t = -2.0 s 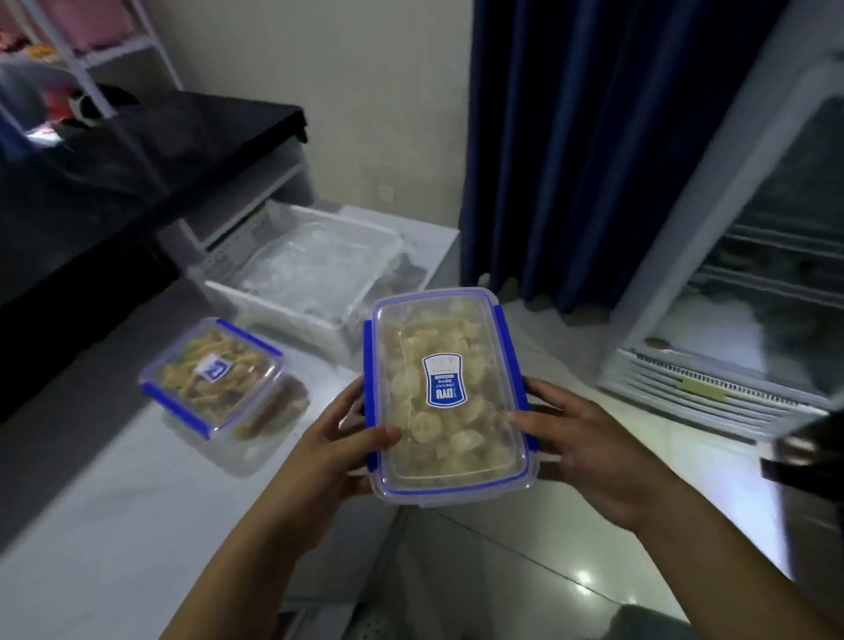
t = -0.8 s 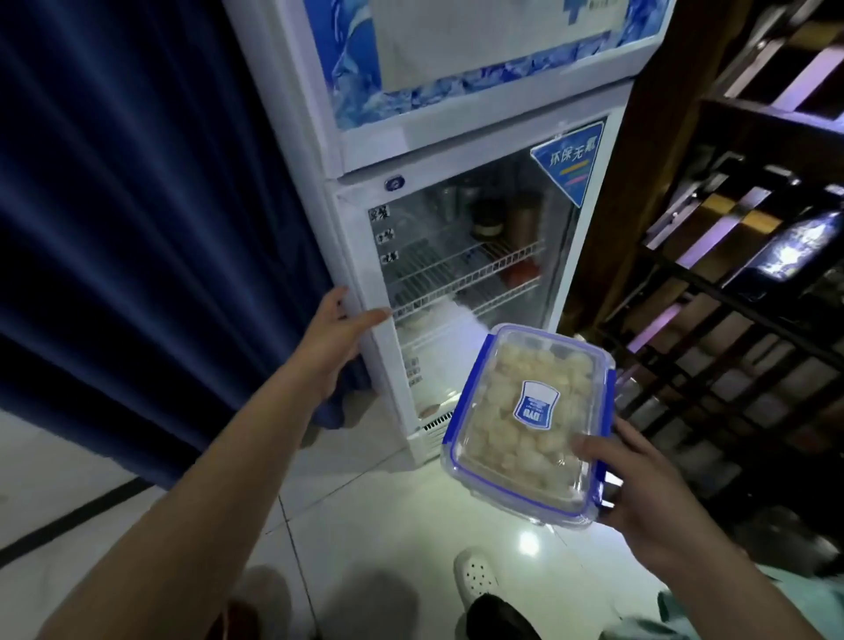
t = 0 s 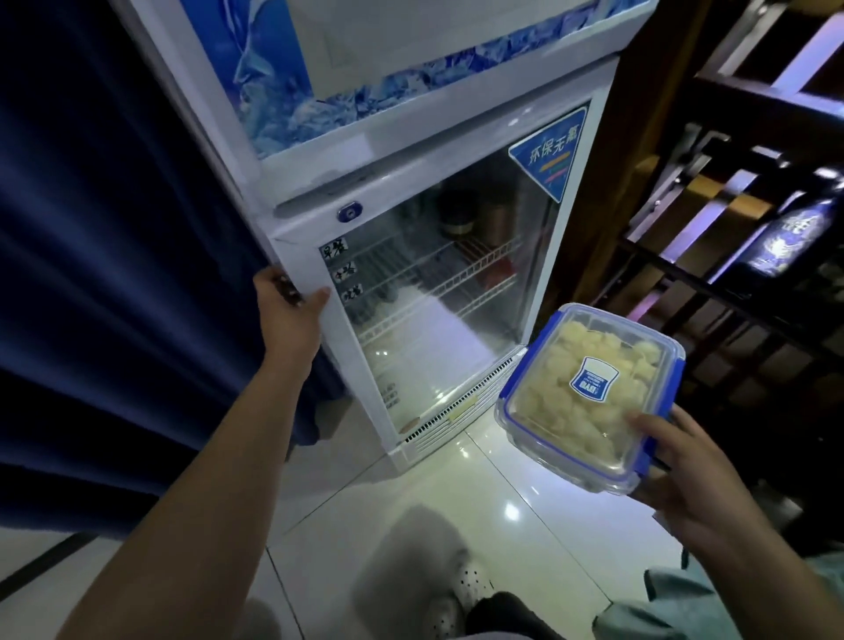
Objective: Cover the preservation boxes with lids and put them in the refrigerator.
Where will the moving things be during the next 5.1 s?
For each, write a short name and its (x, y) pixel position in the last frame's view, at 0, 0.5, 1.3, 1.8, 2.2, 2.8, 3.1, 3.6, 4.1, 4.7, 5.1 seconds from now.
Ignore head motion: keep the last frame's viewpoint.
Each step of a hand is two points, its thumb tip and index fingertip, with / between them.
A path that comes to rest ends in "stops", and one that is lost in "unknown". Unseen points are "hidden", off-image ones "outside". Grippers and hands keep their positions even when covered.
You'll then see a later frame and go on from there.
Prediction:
clear blue-clip box of pale round food: (591, 396) (712, 564) outside outside (706, 476) (462, 326) (449, 282) (435, 250) stops
glass refrigerator door: (435, 277) (544, 280) (684, 302) (616, 210) (616, 210) (616, 210) (616, 210) (616, 210) (616, 210) (616, 210) hidden
left hand: (327, 291)/(293, 274) (527, 436)/(479, 382) outside outside (666, 513)/(632, 450) (442, 364)/(437, 349) (436, 308)/(428, 308) (448, 286)/(431, 260) (452, 308)/(430, 262) (464, 355)/(414, 334) (428, 571)/(341, 599)
right hand: (625, 417)/(628, 392) (754, 613)/(762, 572) outside outside (749, 506)/(742, 461) (504, 354)/(502, 309) (487, 312)/(476, 269) (468, 265)/(457, 251) (471, 280)/(460, 253) (460, 310)/(442, 285) (426, 527)/(370, 500)

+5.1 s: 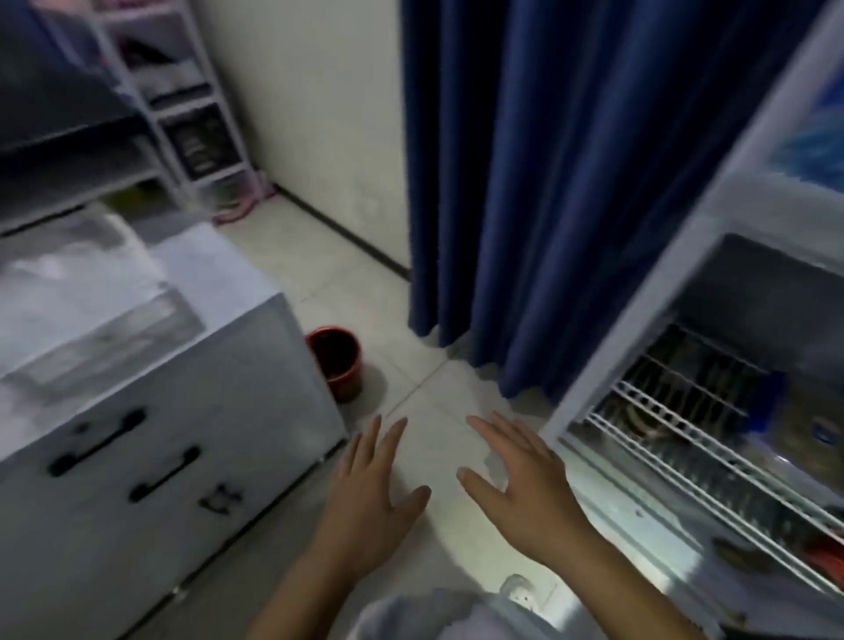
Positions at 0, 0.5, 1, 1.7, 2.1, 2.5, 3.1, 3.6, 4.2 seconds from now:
left hand: (427, 480)/(398, 410) outside/(48, 609) outside outside outside outside outside outside outside
right hand: (460, 465)/(468, 410) (134, 595)/(121, 529) outside outside outside outside outside outside outside

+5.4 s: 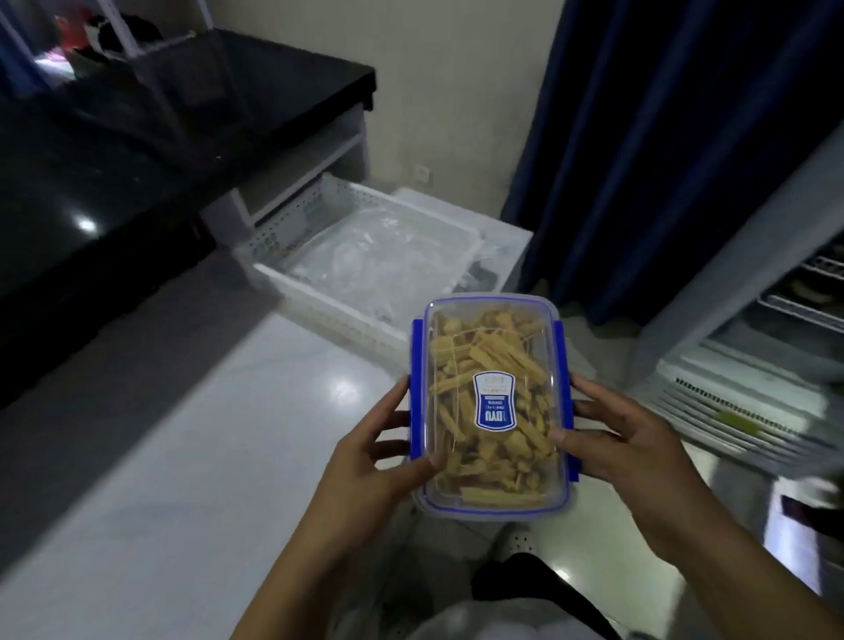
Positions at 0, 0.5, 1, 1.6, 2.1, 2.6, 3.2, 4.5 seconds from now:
clear blue-clip box of yellow sticks: (492, 404) outside outside outside outside outside outside outside
left hand: (433, 449)/(401, 375) (764, 352)/(759, 282) outside outside outside outside outside outside
right hand: (554, 437)/(556, 373) outside outside outside outside outside outside outside

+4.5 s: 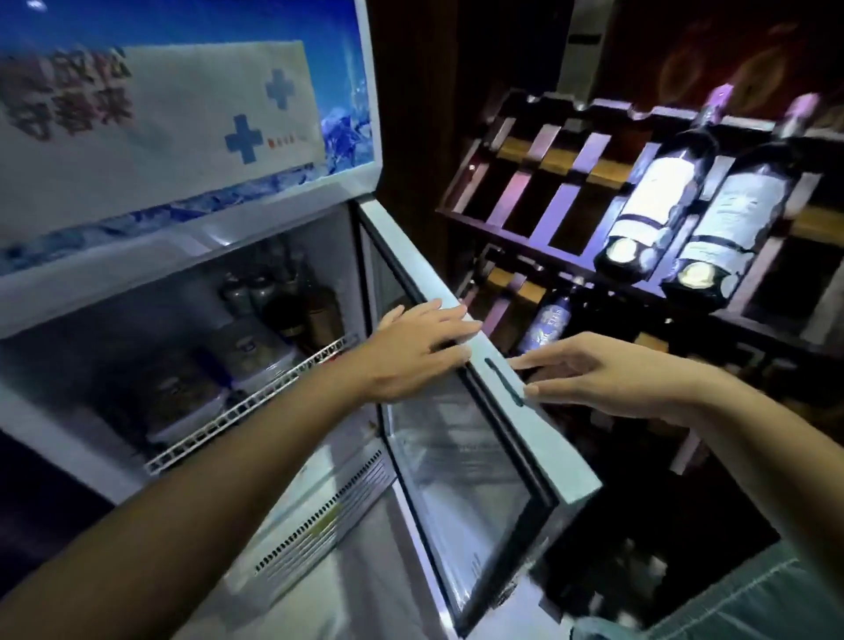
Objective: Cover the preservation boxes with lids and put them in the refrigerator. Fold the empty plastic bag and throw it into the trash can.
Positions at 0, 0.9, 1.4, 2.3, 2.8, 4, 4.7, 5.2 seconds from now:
glass refrigerator door: (462, 429) (268, 369) (252, 368) hidden hidden hidden hidden hidden
left hand: (470, 343)/(482, 318) (145, 444)/(111, 373) (105, 446)/(19, 407) unknown
right hand: (523, 393)/(498, 375) (228, 390)/(206, 322) (195, 430)/(170, 366) unknown

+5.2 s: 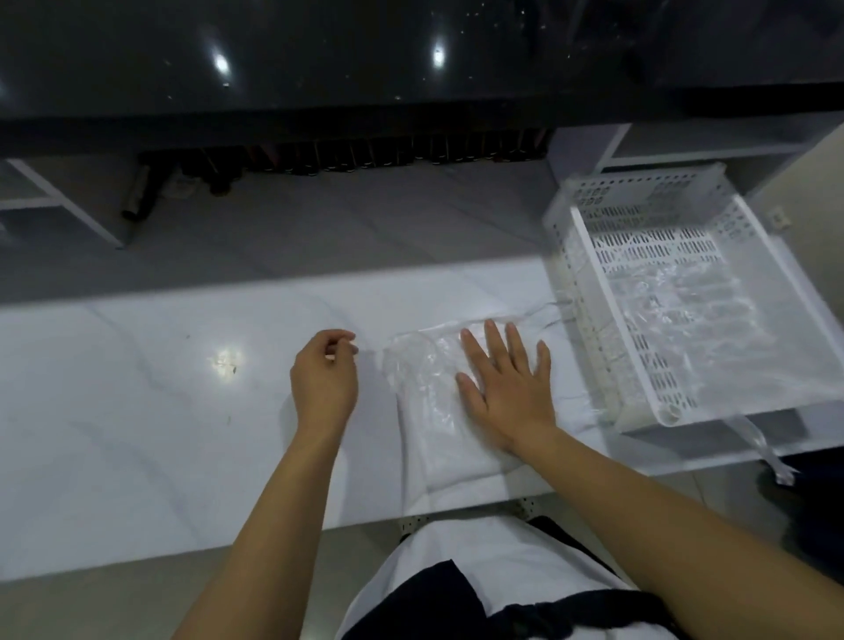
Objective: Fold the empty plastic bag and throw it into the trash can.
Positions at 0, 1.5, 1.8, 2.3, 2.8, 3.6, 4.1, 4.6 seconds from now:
clear plastic bag: (455, 409) (476, 389) (493, 388) (493, 388) (493, 388) hidden hidden hidden
clear plastic bag: (699, 330) (699, 330) (699, 330) (687, 333) (730, 276) (464, 383) (464, 388) (458, 376)
left hand: (341, 344)/(356, 335) (449, 373)/(406, 337) (519, 341)/(507, 302) (675, 301)/(677, 258) (687, 242)/(677, 231) (432, 380)/(417, 324) (439, 375)/(402, 339) (428, 368)/(382, 339)
right hand: (463, 372)/(469, 329) (501, 382)/(505, 334) (670, 362)/(657, 296) (787, 409)/(784, 377) (840, 327)/(807, 291) (452, 367)/(457, 322) (477, 340)/(475, 303) (480, 405)/(472, 362)

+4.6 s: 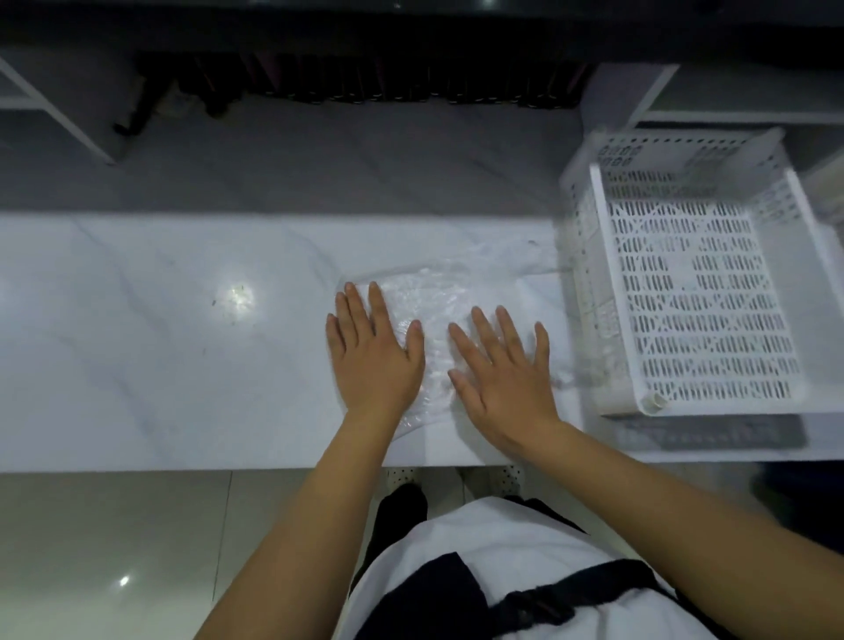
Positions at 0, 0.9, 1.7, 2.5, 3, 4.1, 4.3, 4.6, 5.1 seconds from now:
clear plastic bag: (442, 337) (431, 329) (465, 359) (456, 358) (433, 379) (393, 372) (425, 374) (496, 370) (491, 381)
left hand: (411, 324)/(367, 289) (384, 302)/(371, 285) (469, 415)/(463, 360) (455, 403)/(418, 354) (409, 423)/(391, 357) (336, 365)/(336, 353) (406, 356)/(403, 355) (511, 399)/(491, 378) (469, 369)/(472, 323)
right hand: (456, 368)/(457, 323) (454, 385)/(437, 332) (479, 373)/(461, 341) (479, 313)/(478, 274) (463, 372)/(447, 329) (450, 432)/(421, 382) (441, 440)/(414, 383) (527, 366)/(520, 317) (490, 401)/(498, 345)

